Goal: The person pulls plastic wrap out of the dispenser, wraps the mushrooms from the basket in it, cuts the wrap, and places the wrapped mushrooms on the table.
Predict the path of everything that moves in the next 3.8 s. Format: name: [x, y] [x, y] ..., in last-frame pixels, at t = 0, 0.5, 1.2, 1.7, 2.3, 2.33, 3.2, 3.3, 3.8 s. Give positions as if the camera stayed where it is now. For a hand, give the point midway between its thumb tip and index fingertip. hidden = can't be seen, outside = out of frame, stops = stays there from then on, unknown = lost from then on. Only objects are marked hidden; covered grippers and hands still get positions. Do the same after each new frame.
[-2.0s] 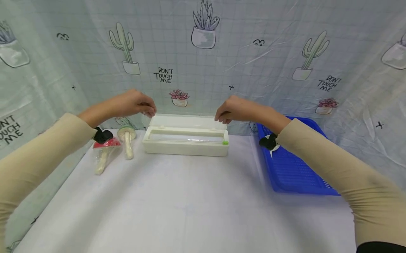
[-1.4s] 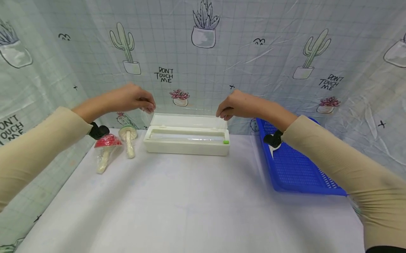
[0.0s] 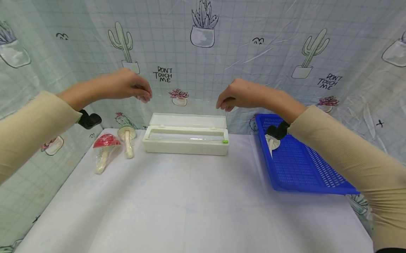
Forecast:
clear plastic wrap sheet: [185, 120] [185, 119] [183, 144] [184, 171] [184, 173] [184, 173] [186, 178] stops
left hand: [148, 97] [146, 98] [140, 150] [146, 195] [155, 188] [155, 186] stops
right hand: [220, 108] [220, 109] [219, 149] [215, 194] [212, 200] [213, 200] [225, 199] [230, 193] [262, 154]

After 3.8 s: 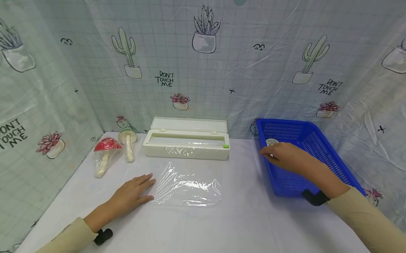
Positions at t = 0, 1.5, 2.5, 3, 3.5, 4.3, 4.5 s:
green-capped toy mushroom: [271, 143] [271, 143] [276, 155] [278, 156] [279, 155] [281, 150] [281, 152]
right hand: [262, 158] [273, 142] [268, 144] [269, 140] [269, 142] [273, 151] [273, 152]

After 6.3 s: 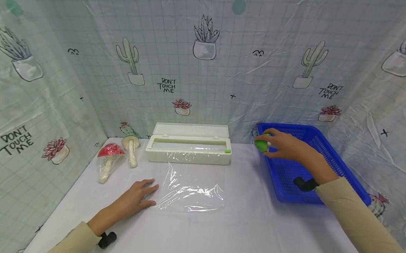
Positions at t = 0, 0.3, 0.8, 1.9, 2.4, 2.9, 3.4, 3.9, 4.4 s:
green-capped toy mushroom: [265, 145] [264, 146] [261, 146] [239, 155] [229, 160] [218, 165] [205, 168] [187, 173] [176, 180]
right hand: [259, 148] [259, 149] [256, 149] [233, 161] [223, 166] [211, 171] [198, 175] [180, 179] [170, 183]

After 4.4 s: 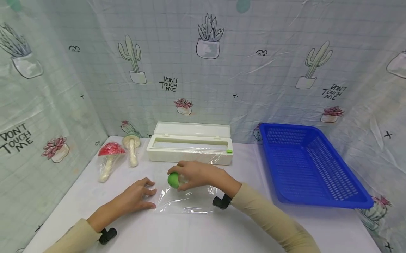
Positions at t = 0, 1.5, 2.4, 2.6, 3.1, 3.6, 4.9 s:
clear plastic wrap sheet: [189, 193] [189, 193] [188, 197] [191, 197] [194, 189] [193, 188] [194, 169]
green-capped toy mushroom: [178, 180] [176, 184] [177, 184] [177, 183] [180, 182] [181, 181] [188, 172]
left hand: [154, 200] [151, 195] [159, 203] [162, 187] [174, 167] [178, 168] [176, 171]
right hand: [171, 183] [168, 188] [169, 186] [170, 184] [176, 180] [183, 182] [205, 166]

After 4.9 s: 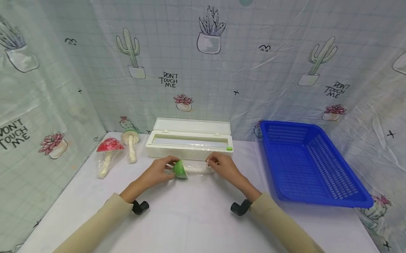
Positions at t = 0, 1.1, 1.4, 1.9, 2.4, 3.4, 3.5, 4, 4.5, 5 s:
clear plastic wrap sheet: [193, 167] [194, 155] [194, 149] [197, 145] [196, 137] [196, 124] [196, 124] [197, 116] [198, 111] [198, 106]
green-capped toy mushroom: [187, 169] [186, 156] [187, 149] [191, 146] [189, 135] [190, 120] [190, 119] [190, 111] [191, 106] [192, 100]
left hand: [175, 168] [177, 156] [171, 148] [176, 143] [181, 139] [183, 120] [183, 119] [183, 111] [183, 105] [183, 99]
right hand: [205, 163] [204, 159] [205, 156] [209, 147] [208, 130] [209, 118] [209, 117] [211, 111] [213, 106] [214, 100]

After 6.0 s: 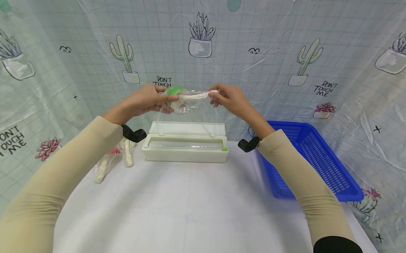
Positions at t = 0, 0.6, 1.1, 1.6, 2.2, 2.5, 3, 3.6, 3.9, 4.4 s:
clear plastic wrap sheet: [190, 103] [190, 104] [191, 104] [190, 115] [186, 145] [187, 166] [187, 174] stops
green-capped toy mushroom: [183, 98] [183, 99] [183, 102] [181, 116] [176, 145] [178, 167] [180, 178] stops
left hand: [175, 95] [174, 98] [174, 98] [166, 111] [162, 139] [165, 160] [168, 175] [170, 174] [166, 163] [152, 143]
right hand: [207, 94] [206, 93] [206, 97] [205, 110] [199, 144] [201, 168] [202, 182] stops

